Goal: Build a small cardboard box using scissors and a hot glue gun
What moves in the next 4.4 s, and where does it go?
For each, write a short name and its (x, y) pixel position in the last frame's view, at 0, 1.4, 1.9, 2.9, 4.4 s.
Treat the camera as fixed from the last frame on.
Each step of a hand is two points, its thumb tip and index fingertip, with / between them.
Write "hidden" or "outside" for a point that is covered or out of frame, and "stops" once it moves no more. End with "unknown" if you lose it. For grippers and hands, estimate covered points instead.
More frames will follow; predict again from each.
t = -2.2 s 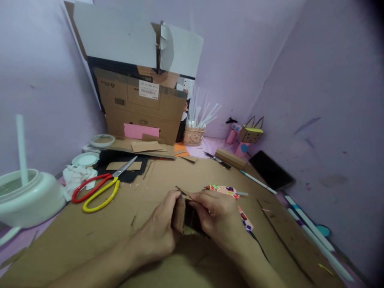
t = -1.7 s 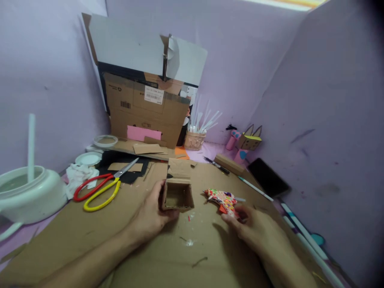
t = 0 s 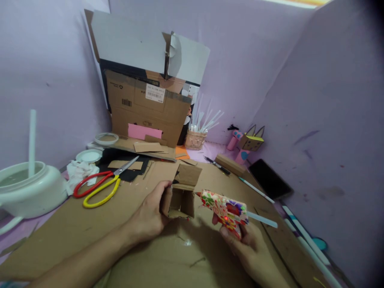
small cardboard box: (180, 198) (179, 198) (178, 196) (174, 189) (176, 193)
colorful patterned hot glue gun: (225, 209) (223, 212) (222, 213) (220, 219) (215, 221)
left hand: (182, 217)/(176, 185) (179, 216)/(175, 184) (176, 211)/(173, 182) (172, 203)/(169, 177) (174, 206)/(170, 179)
right hand: (219, 225)/(215, 221) (219, 228)/(215, 227) (218, 230)/(214, 229) (217, 234)/(211, 231) (212, 236)/(202, 233)

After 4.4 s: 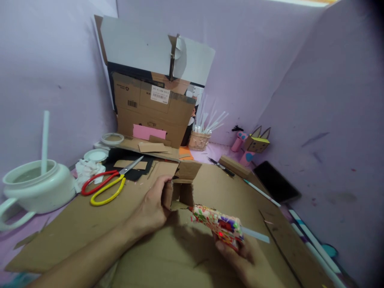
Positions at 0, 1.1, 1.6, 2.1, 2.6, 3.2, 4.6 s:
colorful patterned hot glue gun: (220, 222) (216, 224) (216, 226) (212, 227) stops
left hand: (178, 206)/(174, 179) (175, 206)/(176, 181) (175, 204)/(178, 181) (175, 204)/(178, 181) (174, 205)/(179, 182) (174, 207)/(181, 185) (173, 205)/(182, 185)
right hand: (216, 237)/(206, 234) (214, 240)/(203, 234) (213, 241)/(203, 229) (209, 244)/(203, 229) (209, 245)/(204, 225) (209, 245)/(202, 228) (211, 245)/(201, 236)

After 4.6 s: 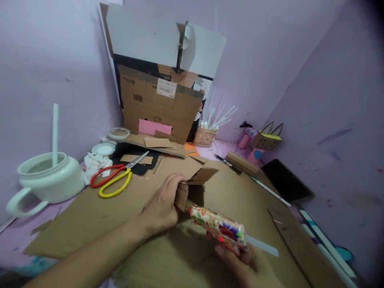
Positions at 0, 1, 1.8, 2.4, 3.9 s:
small cardboard box: (191, 194) (192, 195) (191, 195) (192, 197) (191, 205)
colorful patterned hot glue gun: (220, 226) (222, 225) (222, 226) (223, 225) (229, 222)
left hand: (178, 200)/(189, 180) (177, 201)/(189, 182) (177, 203)/(189, 182) (178, 205)/(191, 184) (177, 208)/(194, 189)
right hand: (218, 242)/(207, 232) (219, 240)/(210, 234) (218, 241)/(212, 234) (220, 239)/(214, 234) (223, 234)/(216, 232)

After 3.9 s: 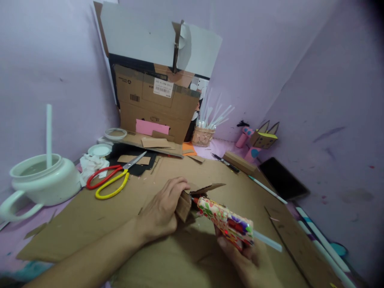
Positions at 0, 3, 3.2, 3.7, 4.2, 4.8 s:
small cardboard box: (188, 205) (184, 194) (184, 195) (185, 195) (186, 197) (184, 199)
colorful patterned hot glue gun: (227, 221) (227, 192) (230, 193) stops
left hand: (175, 208)/(192, 189) (183, 207)/(183, 186) (174, 210)/(176, 175) (180, 209)/(182, 179) (180, 210)/(181, 179) (178, 211)/(177, 184)
right hand: (220, 233)/(214, 231) (229, 197)/(235, 202) (201, 214)/(214, 173) (189, 211)/(198, 171) (191, 213)/(197, 179) (190, 209)/(198, 187)

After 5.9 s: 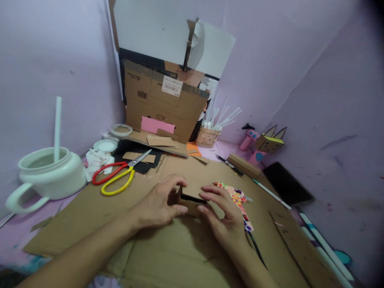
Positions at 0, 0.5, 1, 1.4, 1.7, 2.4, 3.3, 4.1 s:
left hand: (184, 208)/(186, 189) (183, 204)/(187, 192) (182, 203)/(186, 197) (186, 205)/(187, 197) (185, 204)/(186, 187) (186, 206)/(186, 183) (184, 192)/(183, 184) (187, 193)/(185, 189)
right hand: (202, 205)/(200, 196) (204, 205)/(199, 198) (204, 205)/(199, 200) (202, 205)/(200, 201) (203, 204)/(200, 200) (203, 205)/(199, 202) (203, 206)/(202, 200) (199, 205)/(195, 203)

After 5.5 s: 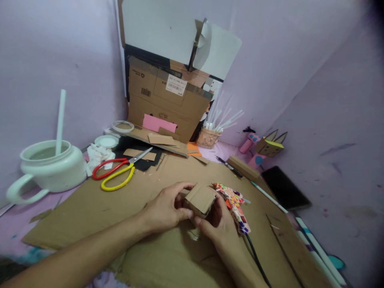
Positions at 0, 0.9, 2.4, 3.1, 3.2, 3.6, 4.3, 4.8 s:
left hand: (193, 216)/(196, 189) (205, 205)/(202, 176) (202, 197)/(211, 180) (204, 196)/(209, 183) (203, 210)/(208, 185) (204, 216)/(193, 176) (192, 217)/(193, 185) (190, 216)/(194, 188)
right hand: (196, 216)/(205, 191) (197, 216)/(210, 182) (197, 210)/(214, 182) (196, 209)/(214, 182) unknown

